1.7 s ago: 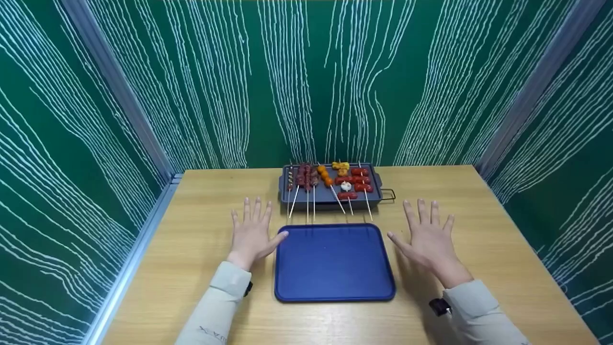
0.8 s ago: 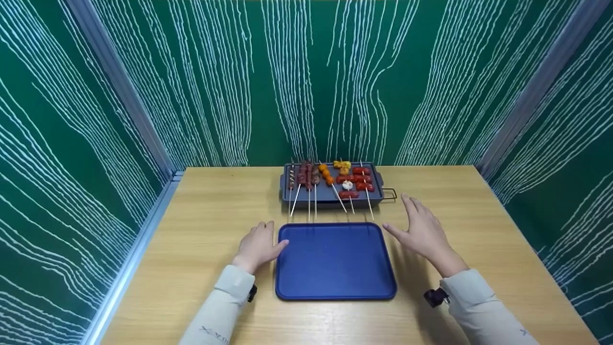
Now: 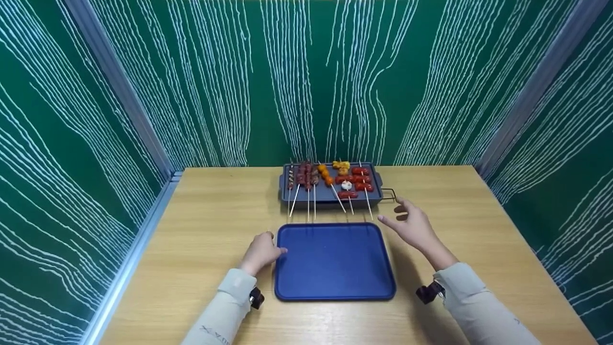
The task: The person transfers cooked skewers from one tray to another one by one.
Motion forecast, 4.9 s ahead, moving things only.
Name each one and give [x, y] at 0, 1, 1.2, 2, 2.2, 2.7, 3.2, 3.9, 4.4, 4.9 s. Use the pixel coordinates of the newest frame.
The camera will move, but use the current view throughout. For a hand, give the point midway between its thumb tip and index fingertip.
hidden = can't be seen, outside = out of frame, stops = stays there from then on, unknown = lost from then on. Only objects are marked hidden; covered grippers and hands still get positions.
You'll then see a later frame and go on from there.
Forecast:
right hand: [400, 204] [394, 200] [393, 197] [390, 197] [387, 199] [379, 203] [375, 203] [379, 204] stops

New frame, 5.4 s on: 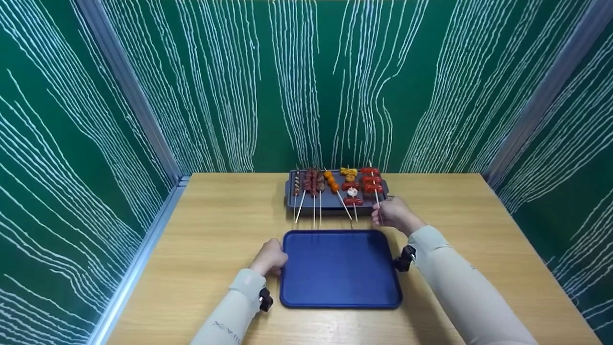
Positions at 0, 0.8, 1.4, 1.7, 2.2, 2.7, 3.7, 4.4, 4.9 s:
red sausage skewer: [372, 181] [381, 184] [380, 187] [380, 191] [381, 197] [383, 205] [379, 224] [375, 241] [373, 250]
right hand: [388, 207] [394, 215] [395, 218] [396, 224] [398, 231] [399, 239] [400, 263] [397, 281] [395, 288]

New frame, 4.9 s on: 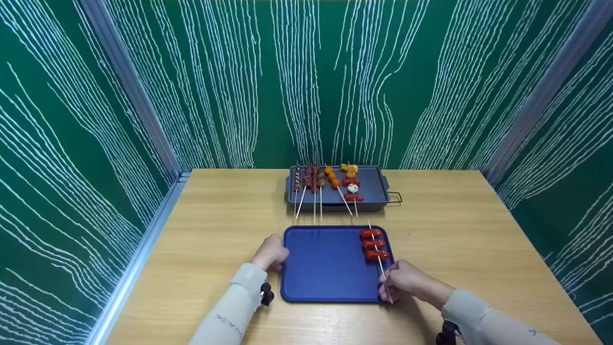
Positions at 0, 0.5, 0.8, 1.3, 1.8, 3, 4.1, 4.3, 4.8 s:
right hand: [395, 282] [394, 283] [393, 285] [395, 284] [400, 282] [389, 249] [377, 218] [375, 212] [373, 205]

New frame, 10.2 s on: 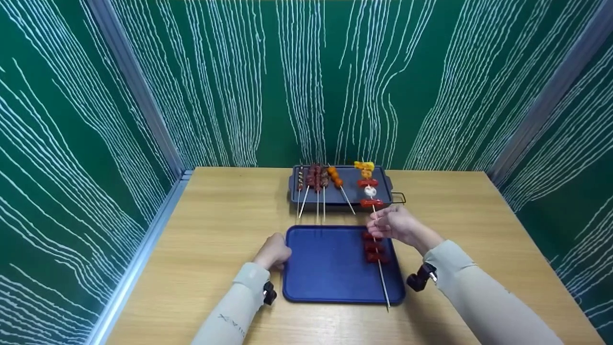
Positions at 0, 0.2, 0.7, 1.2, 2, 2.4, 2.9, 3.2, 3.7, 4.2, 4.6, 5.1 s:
mixed skewer with sausages, mushroom and yellow pieces: [369, 188] [369, 192] [372, 203] [374, 217] [373, 240] [367, 250] [361, 253] [358, 255] stops
right hand: [383, 219] [386, 224] [391, 237] [394, 254] [395, 280] [390, 290] [380, 292] [374, 293] [370, 292] [375, 295] [377, 294] [378, 286]

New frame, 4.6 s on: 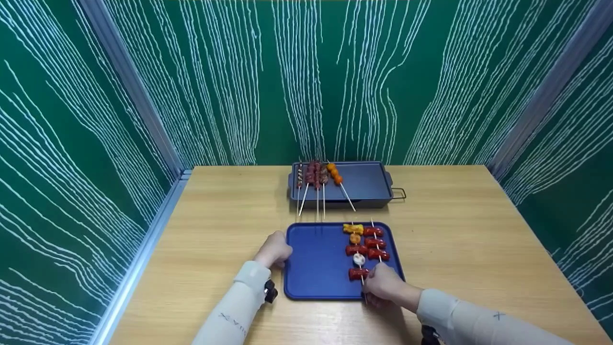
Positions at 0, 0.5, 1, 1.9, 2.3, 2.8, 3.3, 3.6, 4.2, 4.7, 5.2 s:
right hand: [379, 290] [379, 282] [378, 263] [375, 236] [372, 222] [369, 209] [370, 200] [370, 197] [366, 196] stops

